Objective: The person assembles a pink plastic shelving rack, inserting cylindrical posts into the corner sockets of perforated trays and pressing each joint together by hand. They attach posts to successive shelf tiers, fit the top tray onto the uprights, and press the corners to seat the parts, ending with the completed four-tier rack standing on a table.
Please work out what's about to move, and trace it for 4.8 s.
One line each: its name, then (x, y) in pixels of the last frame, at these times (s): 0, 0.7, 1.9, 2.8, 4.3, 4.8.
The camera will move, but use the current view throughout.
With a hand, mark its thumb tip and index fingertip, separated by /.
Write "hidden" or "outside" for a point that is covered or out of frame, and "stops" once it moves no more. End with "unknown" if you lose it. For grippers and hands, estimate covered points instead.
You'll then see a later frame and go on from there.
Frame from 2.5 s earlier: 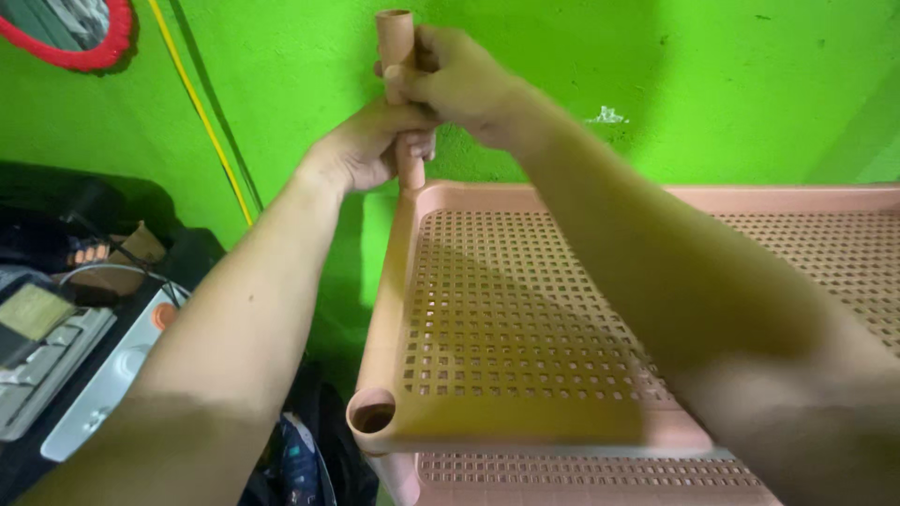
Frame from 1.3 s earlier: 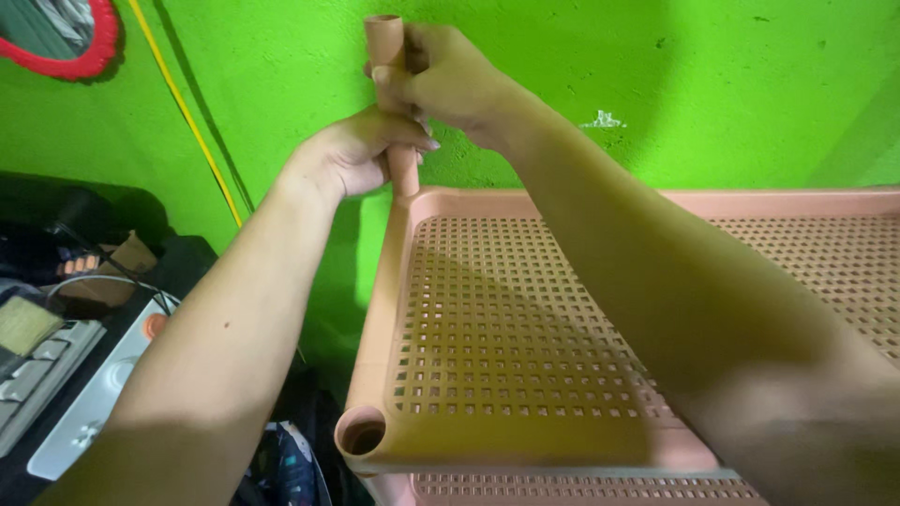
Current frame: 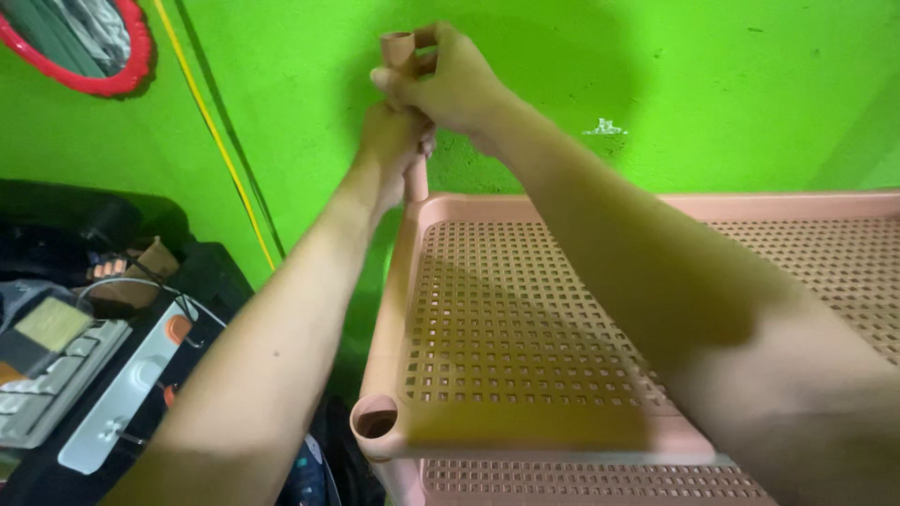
pink plastic post: (408, 115) (406, 115) (701, 175) stops
left hand: (435, 96)/(435, 106) (438, 103)/(437, 121) outside outside outside outside
right hand: (381, 81)/(409, 48) (373, 93)/(428, 53) outside outside outside outside

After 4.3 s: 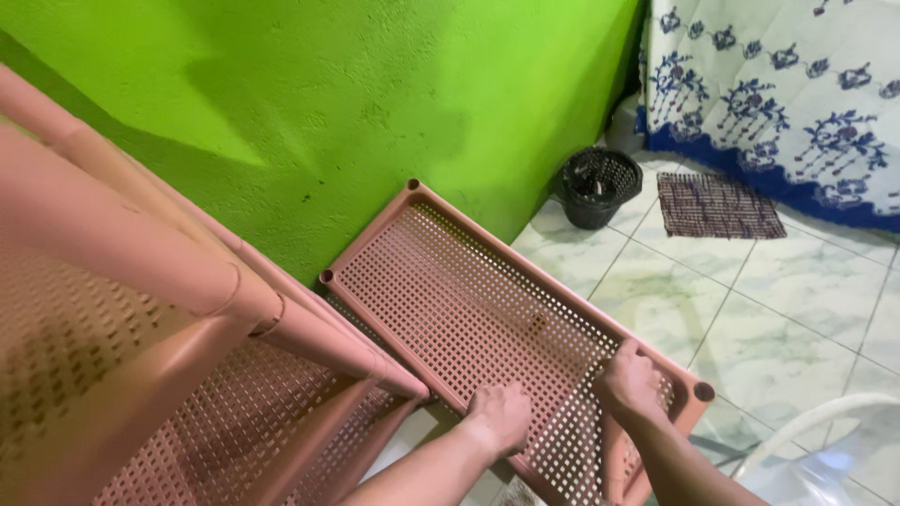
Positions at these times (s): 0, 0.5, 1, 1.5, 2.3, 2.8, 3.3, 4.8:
pink plastic post: (613, 443) (574, 346) outside hidden hidden hidden hidden hidden
left hand: (515, 426)/(514, 413) (524, 371)/(516, 366) (178, 386)/(216, 353) unknown
right hand: (614, 366)/(632, 351) (553, 268)/(557, 274) unknown

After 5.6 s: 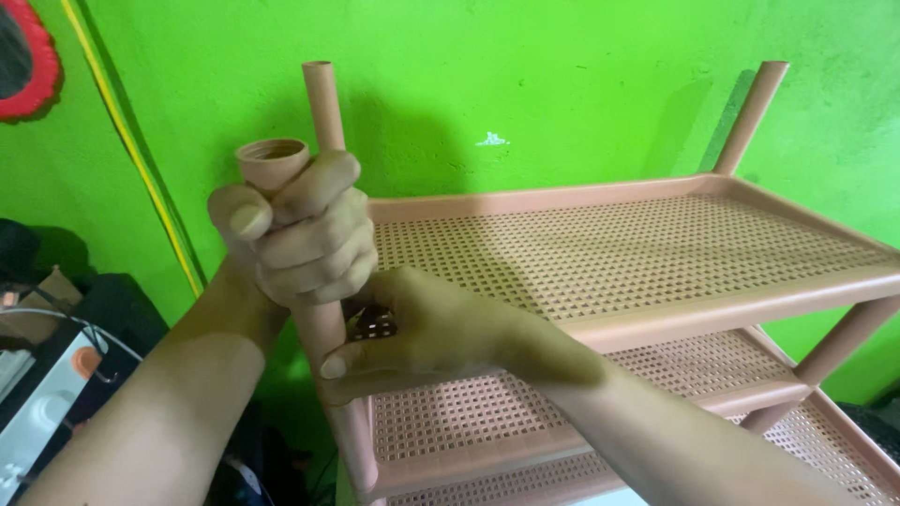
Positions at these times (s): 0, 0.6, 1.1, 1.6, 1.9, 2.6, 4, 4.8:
left hand: (241, 221)/(270, 215) (350, 139)/(324, 221) (257, 198)/(274, 212) (341, 195)/(316, 180) (346, 166)/(310, 240) (319, 206)/(318, 192) (358, 125)/(331, 198) (362, 194)/(351, 201)
right hand: (330, 381)/(326, 351) (325, 383)/(321, 330) (320, 378)/(314, 358) (328, 383)/(321, 345) (326, 388)/(334, 347) (327, 376)/(338, 346) (331, 384)/(328, 346) (264, 336)/(299, 330)

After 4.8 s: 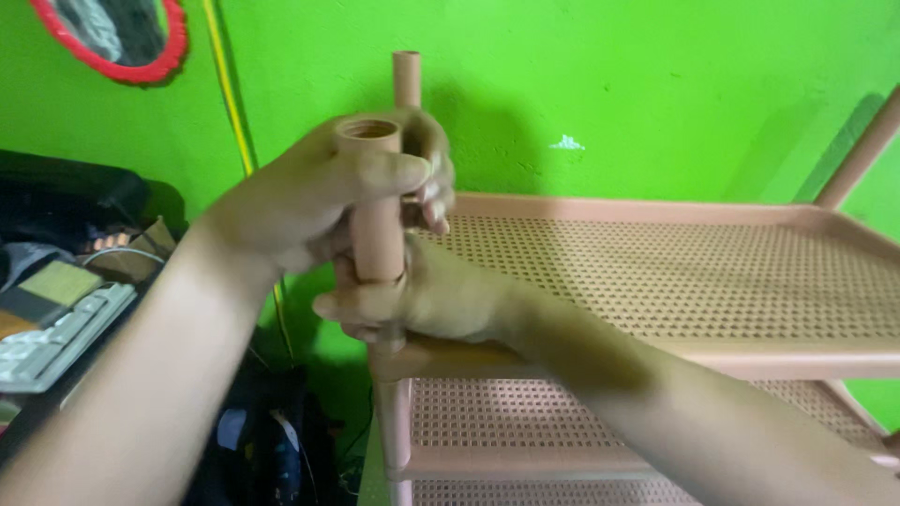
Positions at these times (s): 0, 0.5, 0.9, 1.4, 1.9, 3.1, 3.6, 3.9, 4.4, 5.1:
left hand: (438, 188)/(424, 193) (444, 116)/(427, 154) (386, 147)/(365, 161) (405, 157)/(414, 170) (422, 130)/(366, 183) (358, 82)/(339, 157) (356, 41)/(398, 119) (372, 55)/(340, 140) (482, 194)/(482, 228) outside
right hand: (326, 310)/(356, 309) (342, 326)/(363, 313) (385, 323)/(343, 295) (379, 336)/(355, 288) (384, 328)/(356, 290) (370, 342)/(411, 313) (370, 334)/(360, 292) (367, 358)/(375, 267) (694, 248)/(697, 210) outside

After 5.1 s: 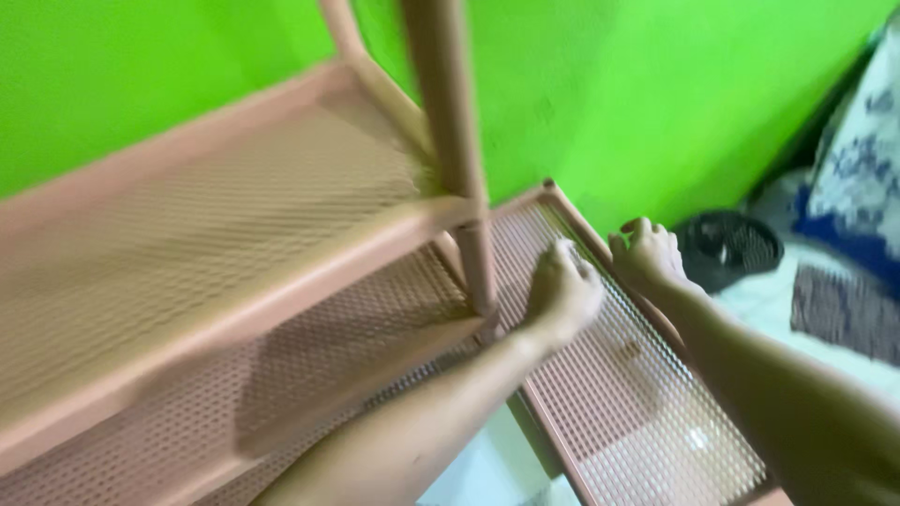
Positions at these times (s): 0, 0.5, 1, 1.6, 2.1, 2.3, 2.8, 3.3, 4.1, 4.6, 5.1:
pink perforated plastic tray: (619, 368) (598, 364) (602, 341) (748, 230) outside outside hidden hidden hidden hidden hidden
left hand: (587, 257)/(570, 240) (542, 315)/(503, 291) (546, 300)/(519, 273) (642, 124)/(636, 67) outside outside unknown
right hand: (607, 231)/(633, 221) (619, 281)/(637, 294) (644, 269)/(653, 279) (850, 138)/(852, 159) outside outside outside outside outside outside outside

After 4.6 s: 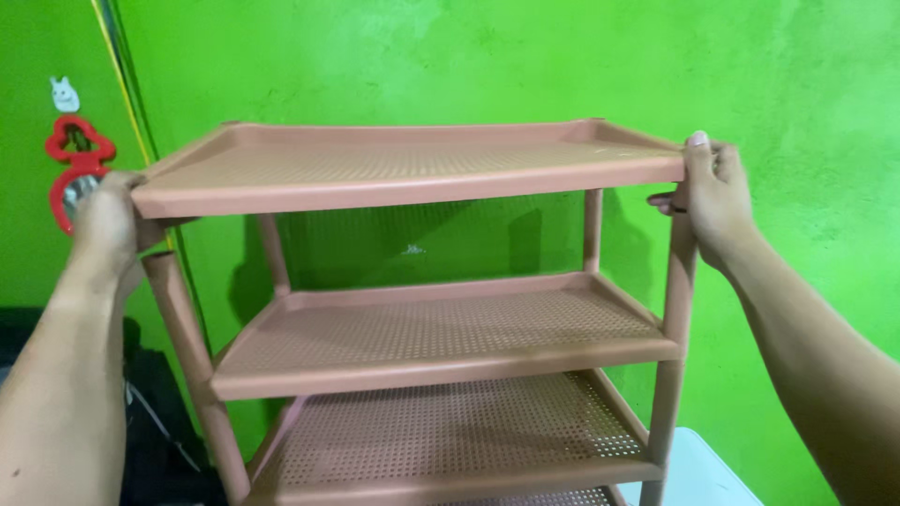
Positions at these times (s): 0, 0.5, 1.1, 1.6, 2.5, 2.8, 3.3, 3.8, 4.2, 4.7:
pink perforated plastic tray: (415, 162) (436, 176) (453, 176) (453, 182) (462, 192) (467, 193) (480, 202) (535, 189) (540, 182) (558, 189)
left hand: (139, 174)/(176, 179) (170, 190)/(188, 204) (228, 176)/(248, 190) (226, 192)/(249, 200) (260, 187)/(258, 206) (283, 184)/(274, 189) (686, 174)/(663, 164) (691, 227)/(666, 198) (690, 220)/(643, 213) (686, 233)/(652, 226)
right hand: (703, 138)/(692, 153) (721, 134)/(709, 154) (725, 138)/(710, 154) (724, 144)/(710, 157) (718, 166)/(691, 165) (723, 160)/(694, 162) (726, 157)/(676, 197) (677, 164)/(650, 187) (679, 160)/(652, 199) (676, 174)/(644, 195)

